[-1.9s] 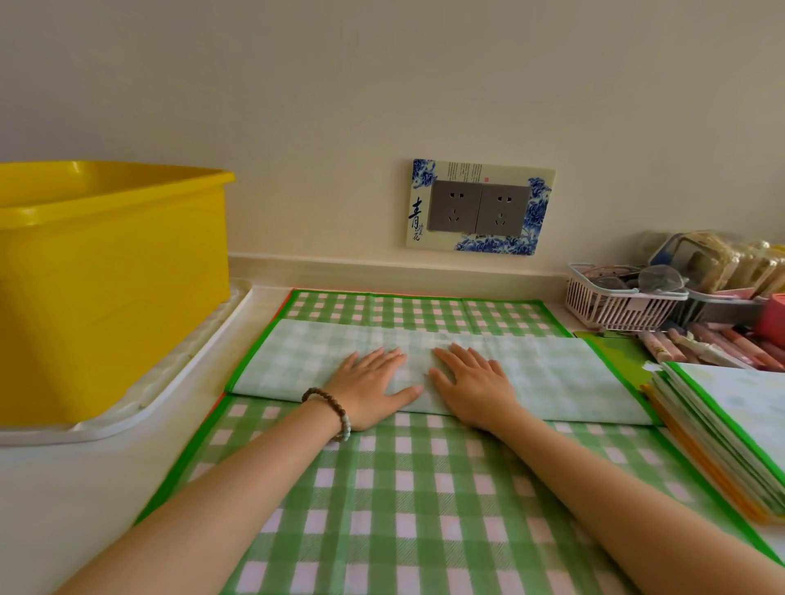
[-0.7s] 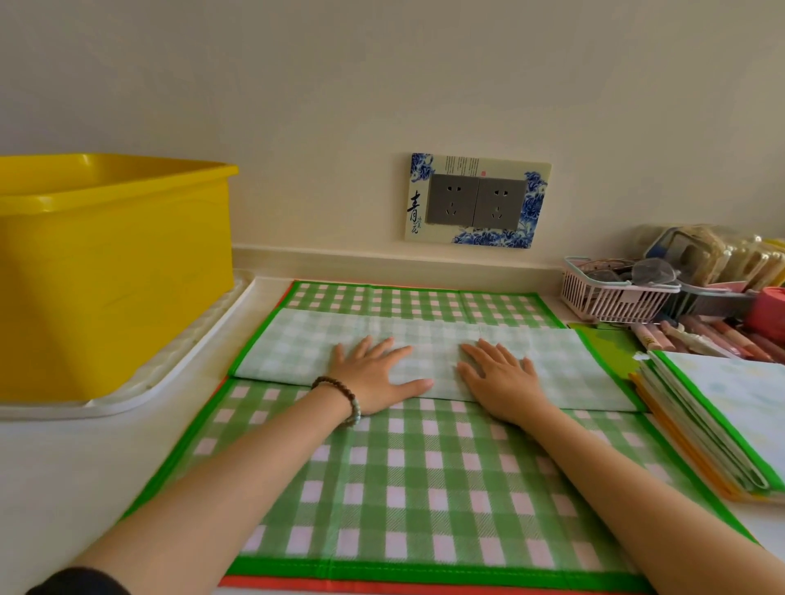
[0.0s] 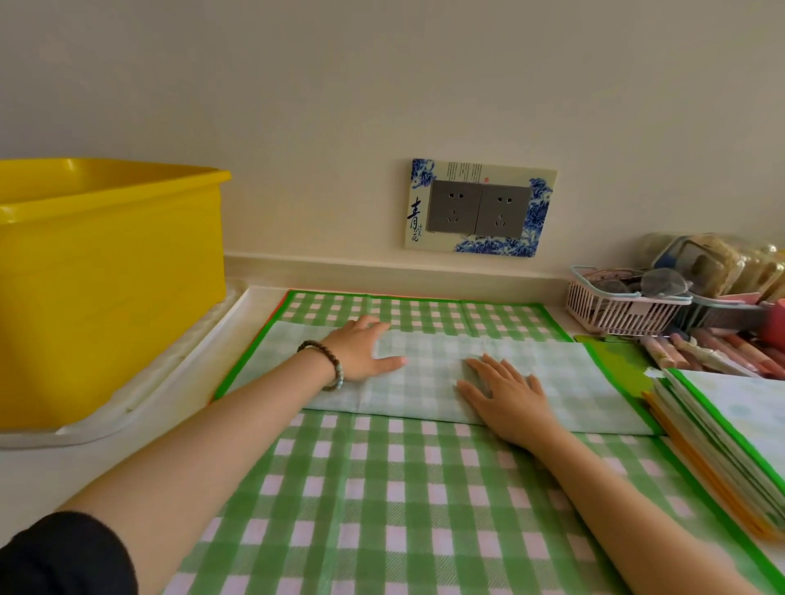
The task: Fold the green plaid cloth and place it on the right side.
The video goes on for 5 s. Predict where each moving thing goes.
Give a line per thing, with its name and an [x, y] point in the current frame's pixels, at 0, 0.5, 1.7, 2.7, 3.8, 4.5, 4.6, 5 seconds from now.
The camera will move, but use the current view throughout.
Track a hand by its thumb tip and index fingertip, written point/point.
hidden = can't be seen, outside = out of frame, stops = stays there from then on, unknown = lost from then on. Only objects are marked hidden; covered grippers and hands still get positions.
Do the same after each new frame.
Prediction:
pale green plaid cloth: [435, 374] [429, 379] [428, 405] [426, 428] [425, 369] stops
left hand: [407, 358]/[387, 321] [436, 346]/[417, 323] [389, 372]/[374, 371] outside/[388, 441] [386, 416]/[350, 354] [414, 469]/[416, 416] stops
right hand: [458, 378]/[469, 353] [456, 372]/[475, 352] [468, 381]/[492, 360] [532, 482]/[481, 455] [472, 389]/[499, 372] [450, 471]/[423, 421] [478, 471]/[446, 424] [509, 464]/[478, 421]

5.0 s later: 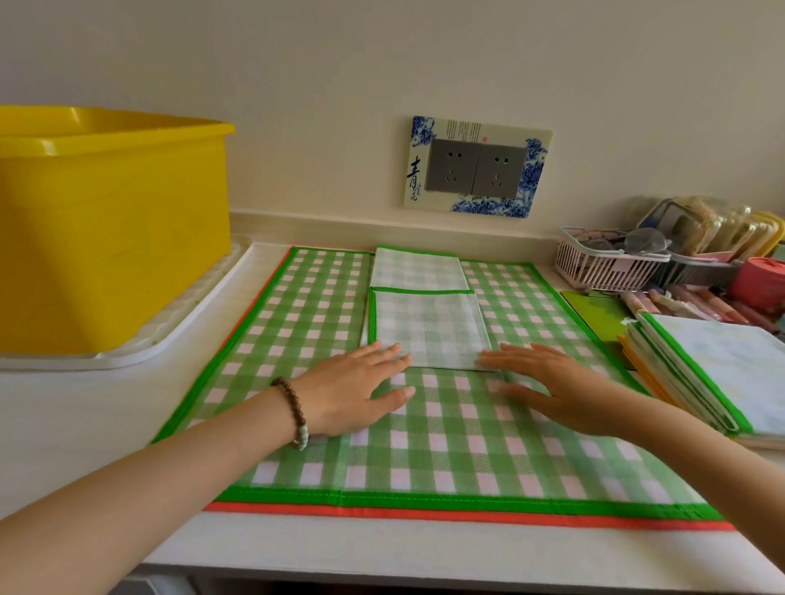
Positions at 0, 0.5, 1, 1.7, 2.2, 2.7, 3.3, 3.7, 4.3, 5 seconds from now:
pale green plaid cloth: [423, 307] [424, 306] [431, 332] [435, 371] [448, 299] [434, 319] [425, 319] [425, 321] [421, 330] [432, 321]
left hand: [413, 390]/[415, 352] [393, 362]/[389, 337] [361, 385]/[405, 350] [351, 394]/[423, 362] [393, 345]/[373, 349] [392, 329]/[380, 289] [408, 319]/[402, 297] [410, 289]/[407, 275] [408, 298]/[405, 281] [396, 298]/[374, 282]
right hand: [497, 387]/[471, 354] [488, 351]/[456, 338] [517, 408]/[487, 386] [483, 435]/[450, 378] [495, 342]/[492, 342] [484, 326]/[497, 315] [416, 319]/[423, 298] [438, 322]/[460, 298] [416, 295]/[425, 280] [477, 301]/[492, 297]

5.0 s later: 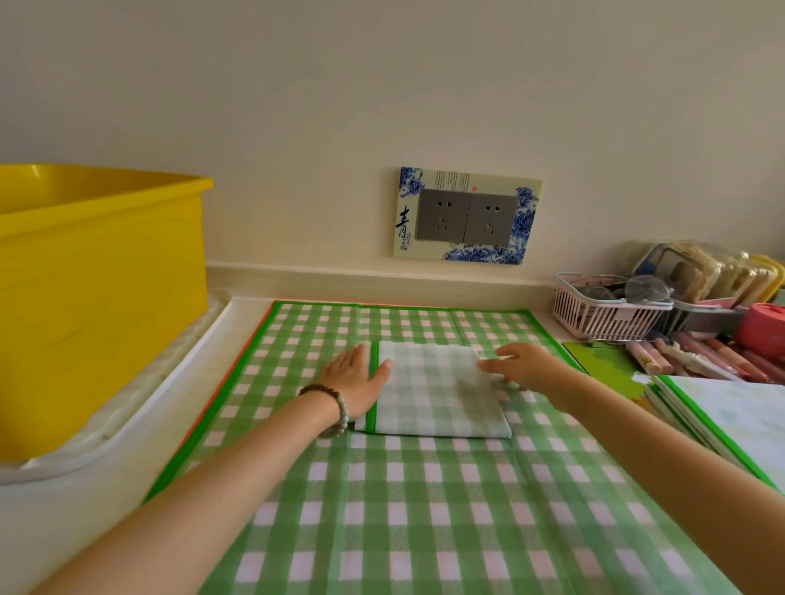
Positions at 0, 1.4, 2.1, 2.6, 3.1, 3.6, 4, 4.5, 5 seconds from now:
pale green plaid cloth: [429, 388] [740, 386] [729, 426] [746, 409] stops
green plaid cloth: [411, 456] [411, 456] [411, 456] [411, 456] [411, 456] [435, 471] [428, 472] [425, 438] [421, 389]
left hand: [389, 362]/[364, 342] [705, 382]/[697, 387] [720, 422]/[697, 426] [661, 409]/[607, 387] outside/[451, 472] outside/[421, 542] outside [396, 511]/[393, 520] [407, 369]/[399, 323]
right hand: [477, 362]/[492, 354] outside outside outside [520, 558]/[492, 481] outside/[463, 585] outside [513, 523]/[504, 525] [446, 362]/[450, 360]

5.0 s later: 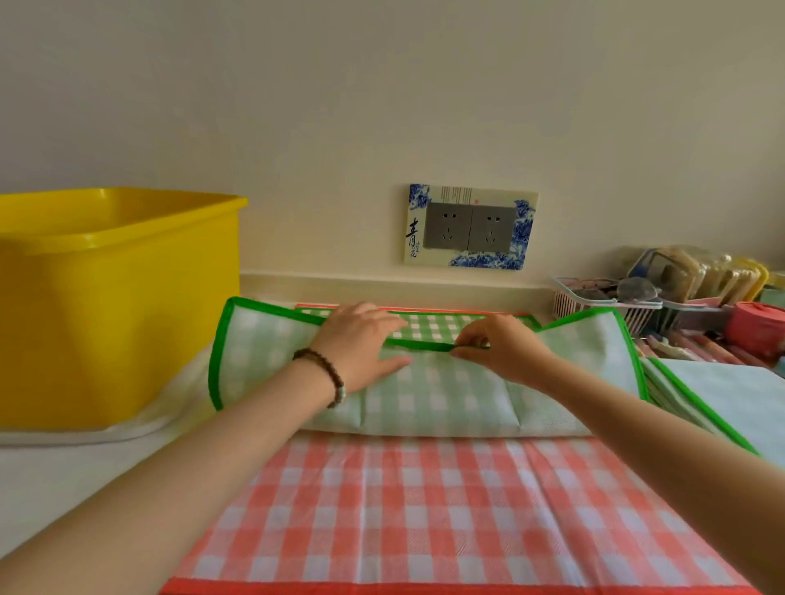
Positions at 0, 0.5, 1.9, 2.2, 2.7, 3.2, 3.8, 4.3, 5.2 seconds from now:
green plaid cloth: [429, 374] [424, 372] [421, 367] [422, 368] [422, 369] [423, 367] [421, 362] [451, 389] [430, 392]
left hand: [416, 353]/[410, 316] [422, 405]/[402, 362] [418, 408]/[403, 371] [412, 408]/[402, 374] [338, 403]/[333, 370] [384, 429]/[390, 408] [370, 396]/[372, 401] [379, 350]/[381, 338] [415, 396]/[404, 364]
right hand: [450, 351]/[454, 350] [444, 345]/[442, 342] [435, 394]/[432, 369] [435, 399]/[431, 371] [435, 400]/[431, 372] [475, 432]/[458, 413] [492, 407]/[482, 408] [507, 365]/[509, 371] [462, 350]/[456, 344]

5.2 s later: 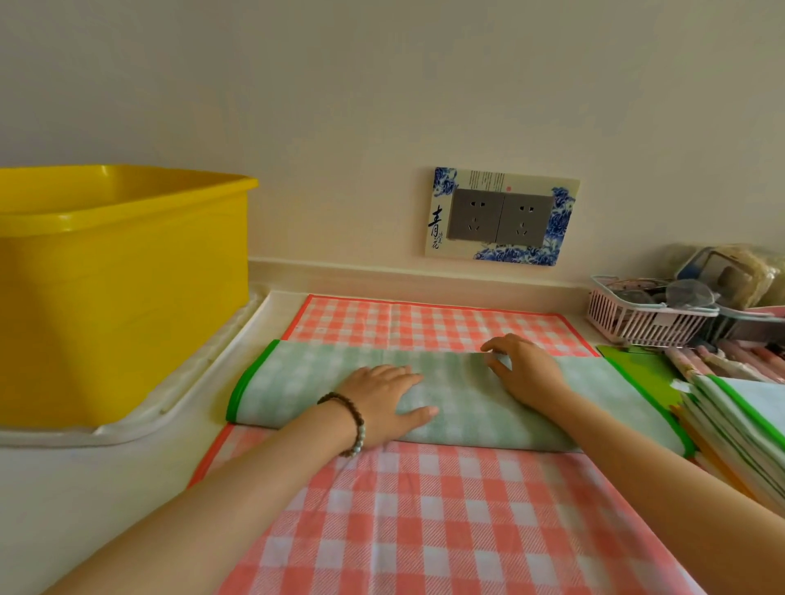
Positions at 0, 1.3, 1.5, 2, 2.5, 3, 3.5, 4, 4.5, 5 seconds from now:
green plaid cloth: [448, 395] [454, 392] [443, 392] [439, 394] [441, 392] [442, 393] [430, 413] [412, 425] [452, 430] [455, 447]
left hand: [435, 407]/[422, 369] [430, 404]/[420, 367] [430, 404]/[420, 367] [401, 404]/[401, 370] [378, 374]/[357, 346] [455, 362]/[424, 347] [445, 362]/[418, 356] [396, 337]/[382, 333] [415, 384]/[385, 390] [399, 574]/[414, 460]
right hand: [488, 354]/[480, 347] [520, 388]/[523, 366] [446, 399]/[449, 369] [444, 402]/[444, 370] [444, 402]/[446, 368] [448, 397]/[475, 352] [461, 387]/[475, 355] [470, 388]/[488, 376] [490, 390]/[512, 374] [573, 487]/[521, 455]

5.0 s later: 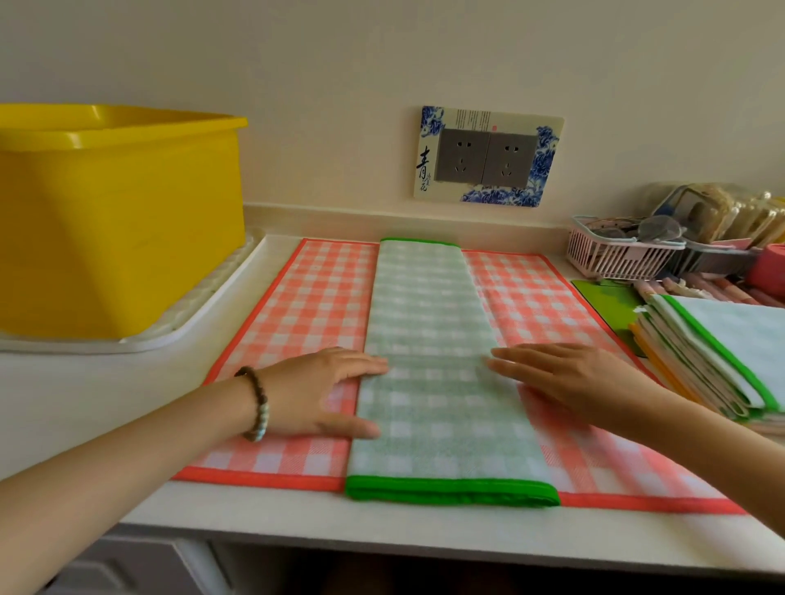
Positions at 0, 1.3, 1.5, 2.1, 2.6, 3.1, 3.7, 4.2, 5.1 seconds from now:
green plaid cloth: [432, 350] [429, 301] [428, 301] [426, 296] [426, 296] [428, 297] [429, 324] [440, 359] [437, 290]
left hand: [381, 435]/[396, 361] [393, 341]/[366, 297] [393, 340]/[377, 296] [417, 376]/[424, 340] [415, 377]/[422, 341] [396, 366]/[392, 324] [342, 354]/[411, 328] [361, 391]/[424, 369] [390, 324]/[381, 322]
right hand: [532, 382]/[489, 357] [478, 318]/[485, 330] [481, 310]/[492, 304] [440, 377]/[419, 343] [504, 365]/[475, 346] [477, 356]/[458, 331] [514, 393]/[491, 381] [490, 429]/[457, 358] [486, 331]/[490, 326]

